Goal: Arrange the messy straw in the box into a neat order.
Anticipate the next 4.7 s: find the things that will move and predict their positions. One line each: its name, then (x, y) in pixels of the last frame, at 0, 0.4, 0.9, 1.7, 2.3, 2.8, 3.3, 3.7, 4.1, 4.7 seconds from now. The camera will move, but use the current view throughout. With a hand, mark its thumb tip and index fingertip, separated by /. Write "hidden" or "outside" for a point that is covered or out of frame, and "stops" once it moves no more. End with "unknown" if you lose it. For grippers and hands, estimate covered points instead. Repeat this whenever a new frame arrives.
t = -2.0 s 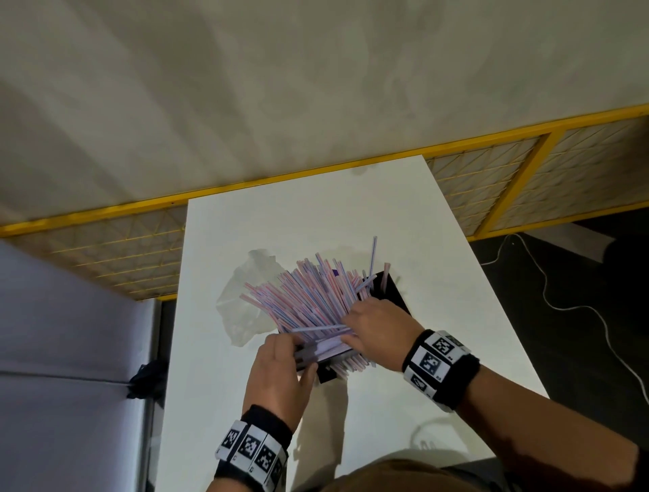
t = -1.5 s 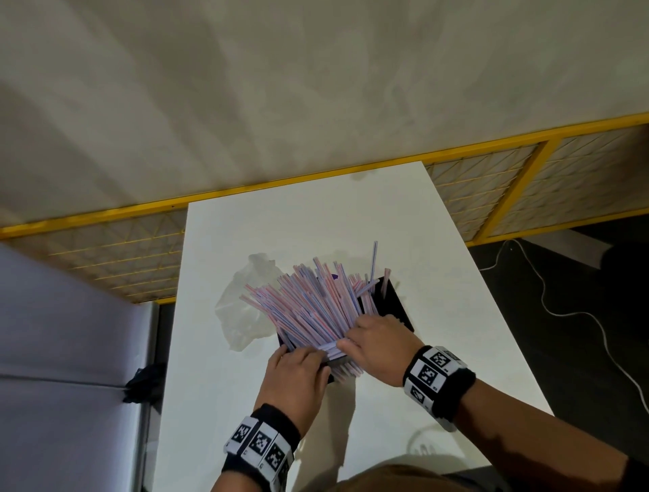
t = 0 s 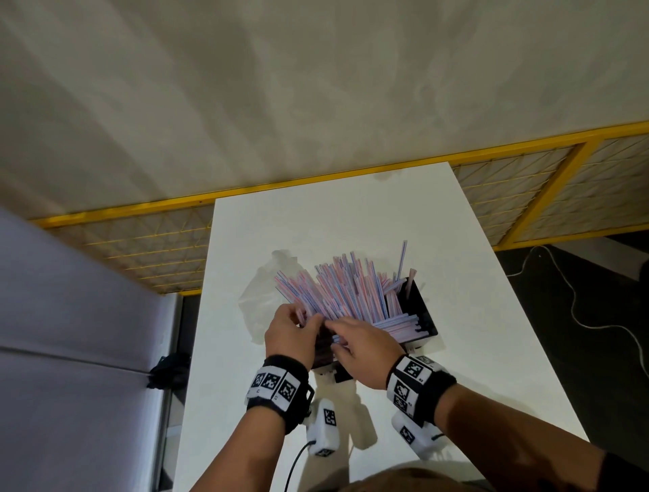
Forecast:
pile of pink and blue striped straws: (347, 299) (349, 297) (353, 297) (356, 296) (357, 289) (357, 289) (346, 300) (344, 304) (340, 304) (339, 306)
bunch of striped straws: (297, 294) (299, 297) (298, 297) (308, 298) (323, 302) (355, 325) (349, 335) (359, 340) (362, 340) hidden
left hand: (319, 311)/(307, 310) (320, 318)/(317, 323) (323, 314)/(315, 320) (325, 306)/(318, 319) (314, 293)/(312, 292) (321, 315)/(311, 320) (329, 328)/(318, 319) (344, 345)/(344, 337) (351, 345)/(352, 336) (362, 348)/(356, 342)
right hand: (332, 343)/(322, 320) (333, 342)/(325, 324) (336, 342)/(328, 327) (337, 340)/(333, 328) (346, 332)/(346, 297) (389, 329)/(385, 309) (366, 354)/(366, 317) (369, 356)/(375, 333) (374, 369)/(366, 325) (372, 380)/(378, 351)

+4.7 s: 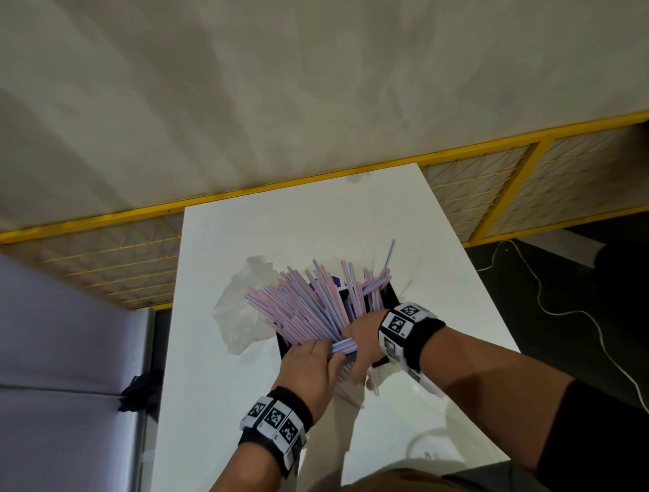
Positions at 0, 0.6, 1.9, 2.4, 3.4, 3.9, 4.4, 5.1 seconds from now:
bunch of striped straws: hidden hidden hidden hidden (349, 371) (347, 366) (360, 380) (386, 395)
left hand: (340, 351)/(334, 345) (339, 349)/(335, 342) (340, 350)/(334, 342) (326, 362)/(331, 355) (301, 370)/(304, 366) stops
right hand: (352, 382)/(357, 352) (347, 382)/(362, 352) (361, 363)/(343, 340) (357, 359)/(346, 336) (358, 380)/(364, 390) (337, 372)/(356, 388) (368, 403)/(383, 405) (420, 430)/(437, 439)

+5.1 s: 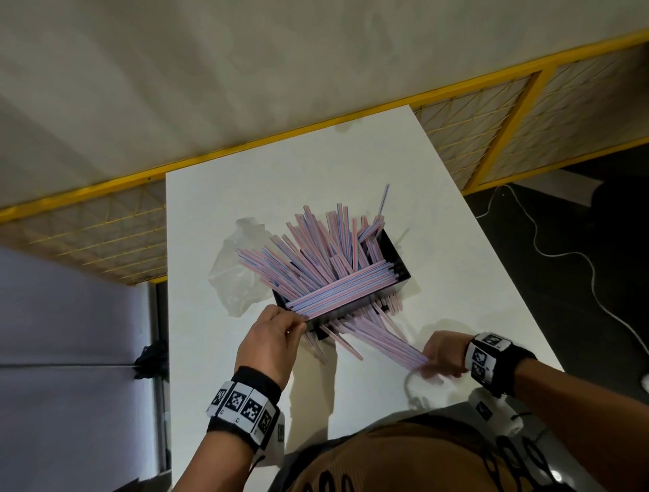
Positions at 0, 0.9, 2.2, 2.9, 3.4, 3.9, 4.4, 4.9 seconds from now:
pile of pink and blue striped straws: (320, 264) (320, 264) (320, 264) (320, 264) (310, 256) (308, 260) (317, 262) (317, 262)
bunch of striped straws: (387, 342) (315, 295) (319, 266) (323, 287) (334, 294) hidden hidden hidden
left hand: (301, 325)/(304, 323) (339, 305)/(324, 269) (271, 265)/(263, 252) (317, 298)/(295, 279) (330, 307)/(319, 285) (338, 309)/(329, 285) (330, 310)/(338, 304) (329, 310)/(337, 305)
right hand: (421, 371)/(438, 377) (368, 299)/(371, 302) (351, 271)/(358, 265) (353, 282)/(337, 267) (347, 291)/(348, 287) (341, 281)/(342, 276) (397, 315)/(400, 310) (364, 327)/(382, 325)

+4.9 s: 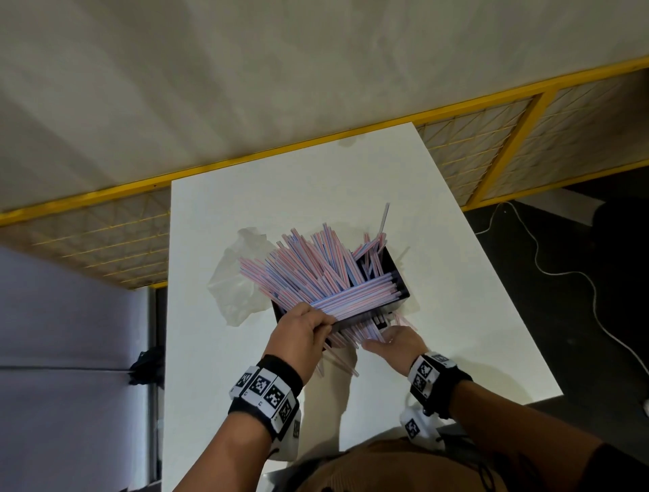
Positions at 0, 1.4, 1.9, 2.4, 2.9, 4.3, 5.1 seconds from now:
small bunch of striped straws: (377, 331) (385, 322) (392, 331) (423, 369) (355, 294) (313, 311) hidden
left hand: (327, 324)/(335, 319) (326, 324)/(334, 321) (327, 322)/(335, 321) (327, 321)/(335, 319) (281, 302)/(289, 298) (280, 308)/(283, 302) (307, 348)/(299, 354)
right hand: (362, 341)/(379, 339) (383, 328)/(391, 329) (406, 347)/(413, 356) (450, 382)/(453, 383) (380, 310)/(401, 311) (335, 307)/(330, 303) (336, 323)/(335, 323)

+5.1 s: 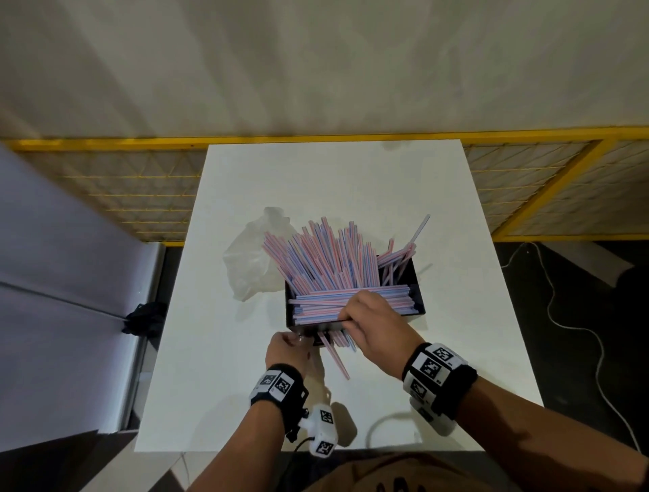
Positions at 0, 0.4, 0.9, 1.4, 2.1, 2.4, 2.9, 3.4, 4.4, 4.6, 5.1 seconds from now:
pile of pink and blue striped straws: (335, 270) (335, 270) (335, 270) (335, 270) (335, 270) (335, 270) (331, 257) (335, 256) (345, 252) (353, 247) (374, 238)
small bunch of striped straws: (327, 345) (326, 358) (325, 366) (290, 388) (319, 248) (321, 283) (333, 302) hidden hidden hidden hidden
left hand: (307, 339)/(298, 343) (339, 363)/(327, 374) (331, 363)/(329, 382) (293, 411)/(276, 435) (352, 281)/(349, 297) (346, 302)/(336, 313) (325, 317)/(328, 280) (336, 301)/(343, 293) (298, 271)/(300, 259) (305, 274)/(309, 266) (306, 271)/(295, 267)
right hand: (346, 322)/(344, 321) (344, 319)/(344, 320) (345, 319)/(344, 320) (343, 321)/(342, 320) (342, 267)/(347, 268) (347, 285)/(350, 285) (340, 303)/(355, 304) (353, 333)/(360, 308) (310, 282)/(313, 289) (315, 281)/(319, 287) (319, 282)/(317, 283)

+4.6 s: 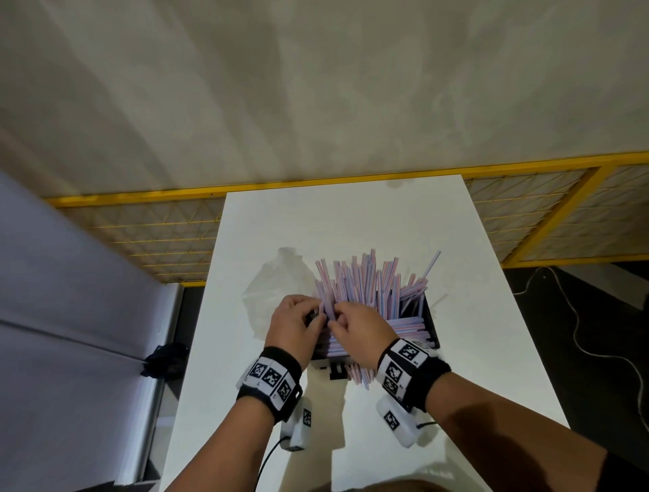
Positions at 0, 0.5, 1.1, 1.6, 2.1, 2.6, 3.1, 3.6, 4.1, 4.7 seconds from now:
pile of pink and blue striped straws: (365, 294) (381, 289) (381, 289) (381, 289) (381, 289) (381, 289) (381, 289) (381, 289) (381, 289) (360, 303)
bunch of striped straws: hidden (316, 291) (327, 292) (323, 292) (314, 294) (299, 277) (323, 279) (341, 318) (349, 324) (358, 339)
left hand: (321, 313)/(324, 305) (322, 310)/(311, 306) (330, 305)/(329, 305) (338, 302)/(330, 304) (323, 290)/(315, 303) (302, 266)/(304, 266) (339, 279)/(342, 280) (335, 310)/(331, 314) (321, 316)/(326, 314) (366, 352)/(358, 331)
right hand: (331, 319)/(335, 324) (335, 319)/(333, 321) (335, 329)/(334, 325) (343, 317)/(335, 325) (340, 338)/(341, 327) (343, 339)/(351, 319) (340, 310)/(339, 291) (374, 329)/(370, 318) (376, 329)/(375, 315) (367, 368)/(360, 339)

